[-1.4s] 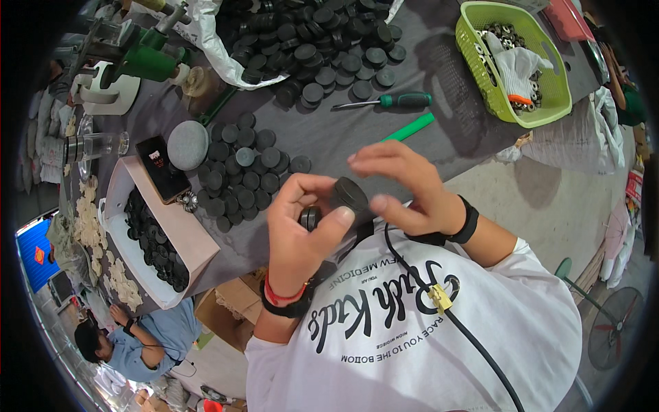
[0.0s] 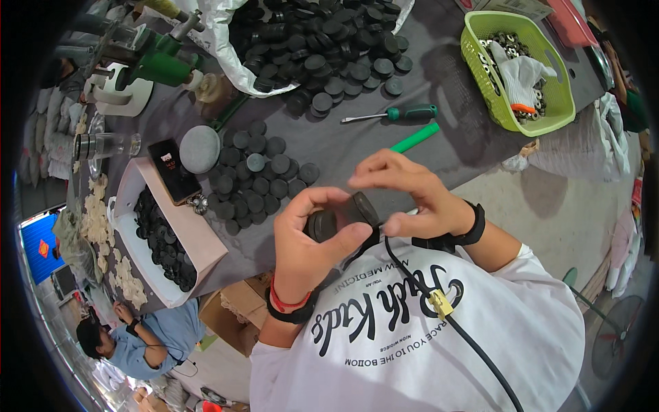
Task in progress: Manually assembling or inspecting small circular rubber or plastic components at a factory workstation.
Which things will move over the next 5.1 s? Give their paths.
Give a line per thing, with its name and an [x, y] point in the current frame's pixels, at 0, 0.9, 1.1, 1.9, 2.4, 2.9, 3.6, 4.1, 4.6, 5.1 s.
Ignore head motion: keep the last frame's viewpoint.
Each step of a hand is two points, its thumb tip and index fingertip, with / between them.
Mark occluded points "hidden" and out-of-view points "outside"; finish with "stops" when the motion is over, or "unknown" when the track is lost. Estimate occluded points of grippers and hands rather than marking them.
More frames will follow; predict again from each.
black round cap: [362, 210] [350, 186] [347, 190] [333, 194] hidden hidden hidden hidden hidden hidden
small stack of black caps: [321, 226] [314, 215] [314, 214] [315, 221] [311, 220] [311, 213] [313, 218] [304, 221] [297, 223] [292, 225]
black round cap: [322, 102] [322, 102] [322, 102] [322, 102] [318, 105] [346, 189] [349, 196] [346, 185] [275, 142] [221, 74]
left hand: [365, 229]/[345, 196] [346, 208]/[335, 184] [346, 205]/[332, 184] [320, 200]/[327, 182] [312, 207]/[315, 201] [340, 203]/[330, 185] [338, 207]/[333, 183] [333, 188]/[345, 183] [303, 207]/[304, 210] [301, 214]/[294, 215]
right hand: [381, 239]/[356, 188] [357, 205]/[368, 190] [352, 204]/[363, 187] [359, 206]/[338, 176] [322, 117]/[330, 99] [360, 208]/[339, 168] [383, 195]/[352, 150] [357, 206]/[343, 169] [279, 154]/[277, 132] [210, 88]/[221, 67]

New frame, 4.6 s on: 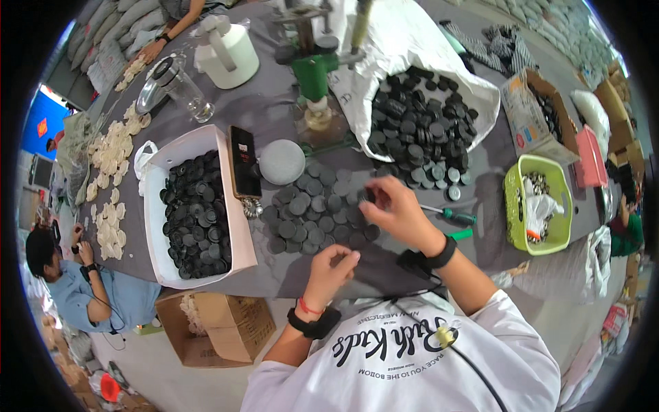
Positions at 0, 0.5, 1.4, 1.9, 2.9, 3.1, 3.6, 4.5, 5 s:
small stack of black caps: [350, 267] [336, 267] [336, 270] [337, 267] [343, 254] [345, 257] [314, 272] [443, 253] [462, 258]
black round cap: [368, 196] [331, 111] hidden hidden hidden hidden [347, 266] [481, 253] [497, 263]
press lever with red knob: [360, 26] [360, 26] [378, 87] [367, 62] [361, 8] stops
left hand: [357, 257]/[354, 259] [350, 262]/[342, 260] [349, 265]/[341, 263] [351, 261]/[342, 258] [352, 252]/[348, 247] [353, 255]/[350, 249] [336, 267]/[337, 257] [456, 257]/[451, 251] [471, 268]/[469, 258]
right hand: [364, 206]/[368, 189] [319, 116]/[336, 105] [406, 116]/[393, 66] [399, 74]/[378, 33] [328, 108]/[335, 90] [326, 109]/[336, 95] [358, 278]/[345, 241] [473, 272]/[478, 242] [489, 277]/[501, 246]

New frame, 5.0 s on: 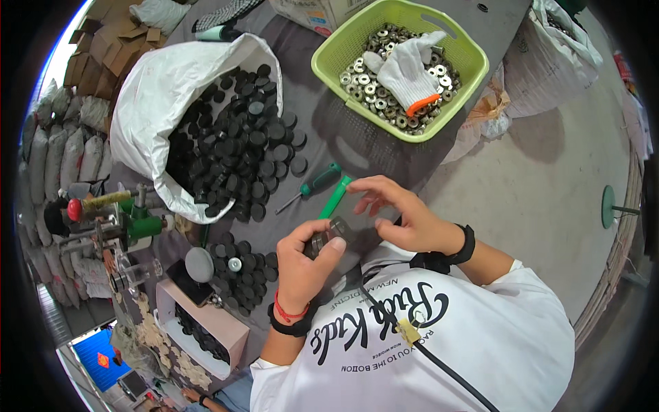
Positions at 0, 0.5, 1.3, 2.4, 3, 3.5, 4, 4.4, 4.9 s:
small stack of black caps: [318, 243] [310, 281] [294, 272] hidden hidden hidden hidden hidden hidden
black round cap: [341, 230] [333, 271] hidden hidden hidden hidden hidden hidden hidden
left hand: [337, 242]/[334, 229] [331, 279]/[327, 265] [277, 254]/[297, 254] unknown
right hand: [379, 225]/[353, 188] [355, 276]/[322, 242] [317, 272]/[300, 246] [328, 36]/[305, 55] [331, 206]/[323, 177] [325, 199]/[319, 173] [323, 199]/[316, 173] [325, 205]/[318, 177] [335, 203]/[326, 174]

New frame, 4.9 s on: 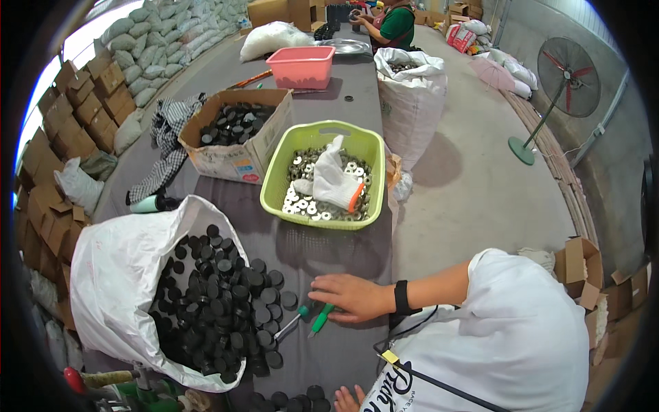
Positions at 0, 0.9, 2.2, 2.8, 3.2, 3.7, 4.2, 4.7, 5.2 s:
left hand: [370, 388]/[355, 371] [352, 375]/[341, 362] [383, 397]/[362, 390] outside outside outside [371, 404]/[368, 389] [359, 378]/[360, 364] [371, 370]/[372, 357]
right hand: [334, 315]/[313, 295] [331, 319]/[311, 299] [339, 298]/[317, 290] [295, 398]/[324, 376] [278, 303]/[305, 292] [238, 297]/[258, 291] [299, 201]/[312, 201] [286, 178]/[294, 178] [273, 215]/[278, 213]

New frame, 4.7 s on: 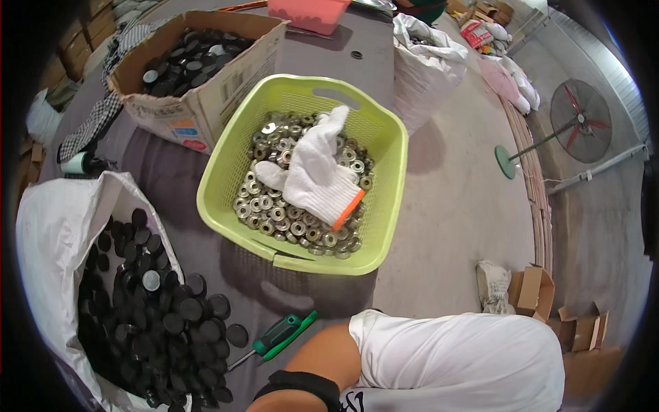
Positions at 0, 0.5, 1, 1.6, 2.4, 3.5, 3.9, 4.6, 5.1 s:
left hand: [311, 389]/[313, 375] [326, 387]/[327, 374] outside outside [270, 407]/[278, 399] [276, 389]/[298, 386] [274, 394]/[297, 392] [282, 397]/[261, 377] [288, 399]/[263, 389]
right hand: [247, 251]/[269, 235] [223, 367]/[231, 343] outside [170, 349]/[169, 338] [277, 407]/[291, 406] [282, 386]/[306, 385] [285, 395]/[308, 392] [268, 365]/[288, 384] [269, 388]/[296, 397]

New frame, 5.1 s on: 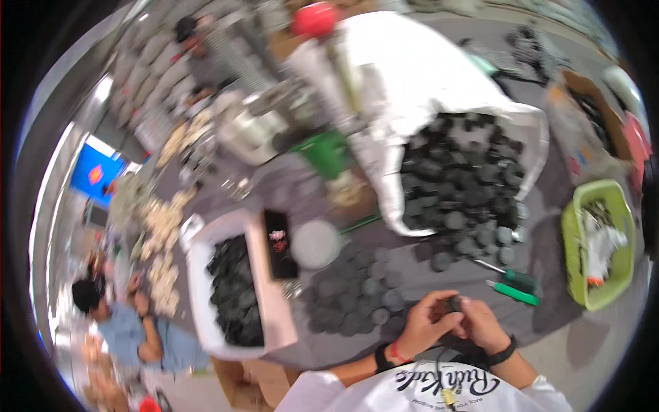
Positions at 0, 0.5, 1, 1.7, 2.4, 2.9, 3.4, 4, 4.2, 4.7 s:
black round cap: [452, 305] [427, 311] [426, 309] [417, 297] [413, 296] [410, 296] [389, 300] stops
black round cap: hidden hidden hidden hidden hidden hidden [489, 225] [465, 346] [472, 337] [459, 326]
left hand: [456, 317]/[455, 294] [440, 309]/[444, 304] [436, 303]/[440, 300] [427, 297]/[436, 300] [440, 307]/[446, 312] [462, 352]/[465, 354] [452, 310]/[459, 313] [454, 350]/[466, 336] [466, 344]/[470, 328] [452, 337]/[451, 314]
right hand: [467, 297]/[456, 324] [445, 323]/[447, 298] unknown

